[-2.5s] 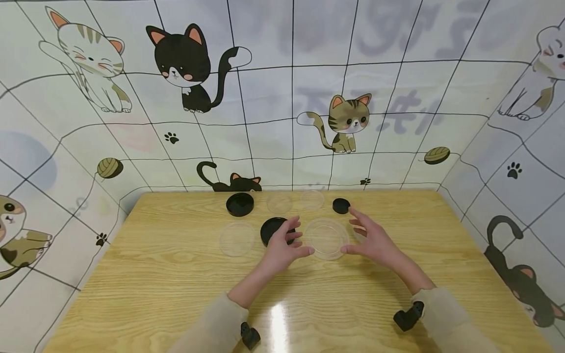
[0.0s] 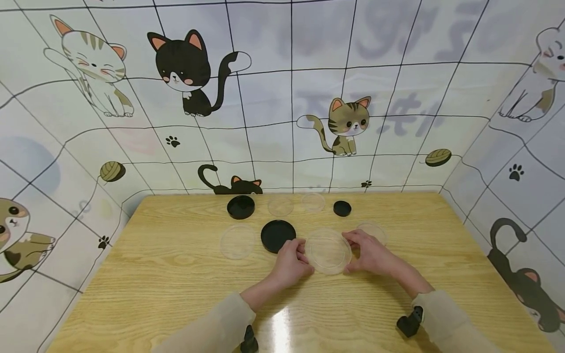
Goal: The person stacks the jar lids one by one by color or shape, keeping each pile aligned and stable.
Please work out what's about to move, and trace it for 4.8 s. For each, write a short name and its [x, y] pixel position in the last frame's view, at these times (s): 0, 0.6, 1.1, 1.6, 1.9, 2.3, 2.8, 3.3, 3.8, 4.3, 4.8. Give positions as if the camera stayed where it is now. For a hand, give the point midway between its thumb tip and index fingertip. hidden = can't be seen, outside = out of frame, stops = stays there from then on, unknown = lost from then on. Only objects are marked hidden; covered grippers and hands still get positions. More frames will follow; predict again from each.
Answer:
large clear ridged lid: [328, 251] [328, 252] [321, 251] [291, 259] [276, 269] [252, 282] [242, 289] stops
left hand: [313, 257] [314, 257] [306, 256] [275, 267] [259, 277] [236, 290] [226, 297] [228, 297] [229, 296] [229, 295] [227, 287]
right hand: [346, 253] [347, 254] [341, 254] [312, 261] [296, 270] [273, 281] [265, 287] [266, 286] [266, 286] [267, 284] [269, 281]

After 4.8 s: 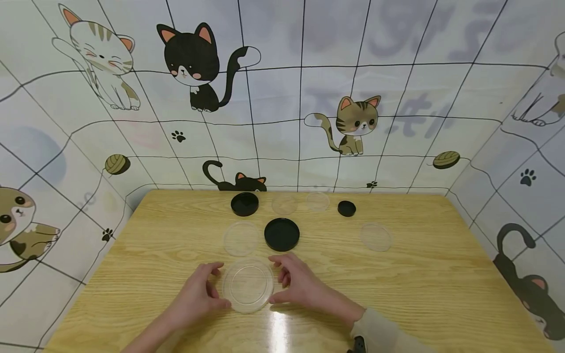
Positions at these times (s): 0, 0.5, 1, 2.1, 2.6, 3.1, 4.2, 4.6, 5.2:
medium translucent lid: [241, 238] [241, 238] [241, 238] [241, 238] [241, 238] [240, 237] [236, 236] [238, 245] [244, 273]
left hand: [230, 285] [228, 260] [220, 235] [226, 241] [228, 241] [230, 242] [225, 239] [224, 248] [231, 275]
right hand: [273, 279] [277, 259] [270, 228] [257, 229] [257, 232] [256, 233] [251, 232] [254, 240] [261, 269]

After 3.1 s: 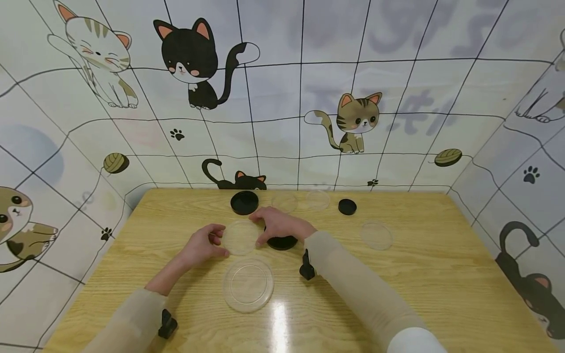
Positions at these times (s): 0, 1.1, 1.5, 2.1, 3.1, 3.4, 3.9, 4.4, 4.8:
medium translucent lid: [240, 236] [236, 235] [238, 245] [244, 273] [245, 281] stops
left hand: [230, 241] [224, 238] [224, 247] [231, 274] [232, 284] [233, 284] [234, 285] [233, 283] [241, 263]
right hand: [256, 232] [251, 231] [254, 239] [261, 268] [262, 279] [262, 280] [262, 280] [262, 278] [278, 264]

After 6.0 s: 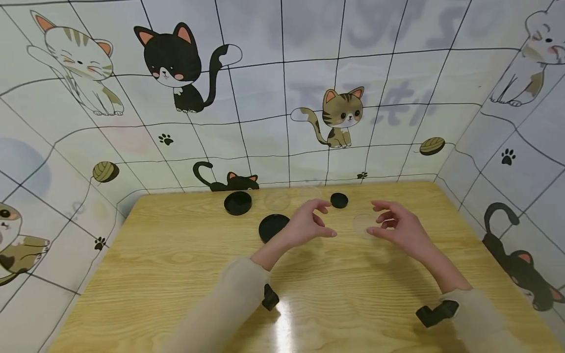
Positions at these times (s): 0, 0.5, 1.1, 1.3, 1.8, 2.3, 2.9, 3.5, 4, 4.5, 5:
frosted round lid: [368, 227] [368, 227] [368, 227] [369, 225] [367, 226] [367, 228] [352, 225] [305, 229] [272, 238] [244, 253] [237, 272]
left hand: [339, 219] [361, 220] [362, 224] [362, 224] [361, 227] [362, 228] [345, 224] [298, 231] [265, 241] [237, 258] [230, 274]
right hand: [375, 216] [394, 215] [392, 224] [387, 225] [381, 227] [380, 229] [367, 225] [321, 229] [287, 236] [261, 252] [254, 269]

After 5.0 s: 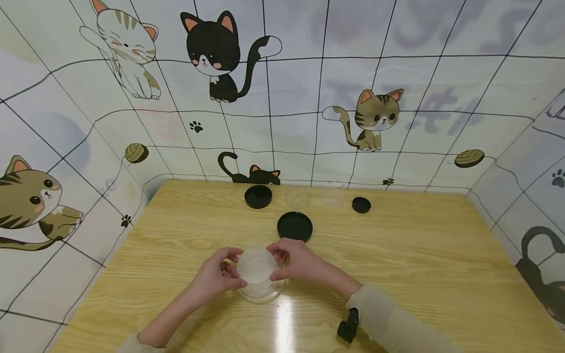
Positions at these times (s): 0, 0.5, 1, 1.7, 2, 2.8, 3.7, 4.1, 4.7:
left hand: [248, 268] [246, 274] [247, 274] [247, 267] [257, 253] [293, 203] [287, 189] [289, 191] [289, 195]
right hand: [272, 265] [271, 270] [270, 272] [278, 259] [295, 244] [325, 212] [322, 197] [317, 197] [315, 198]

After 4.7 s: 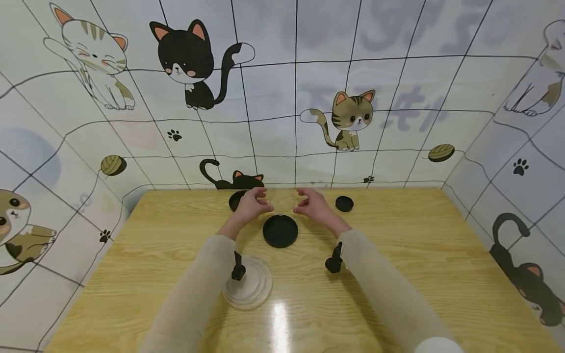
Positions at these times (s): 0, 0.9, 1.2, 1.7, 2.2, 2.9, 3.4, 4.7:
small clear lid: [282, 201] [283, 201] [283, 201] [283, 201] [284, 201] [283, 196] [281, 205] [240, 264]
left hand: [273, 198] [277, 199] [277, 199] [278, 202] [279, 202] [277, 197] [274, 205] [233, 267]
right hand: [298, 199] [295, 199] [295, 200] [295, 203] [295, 202] [296, 198] [294, 207] [256, 261]

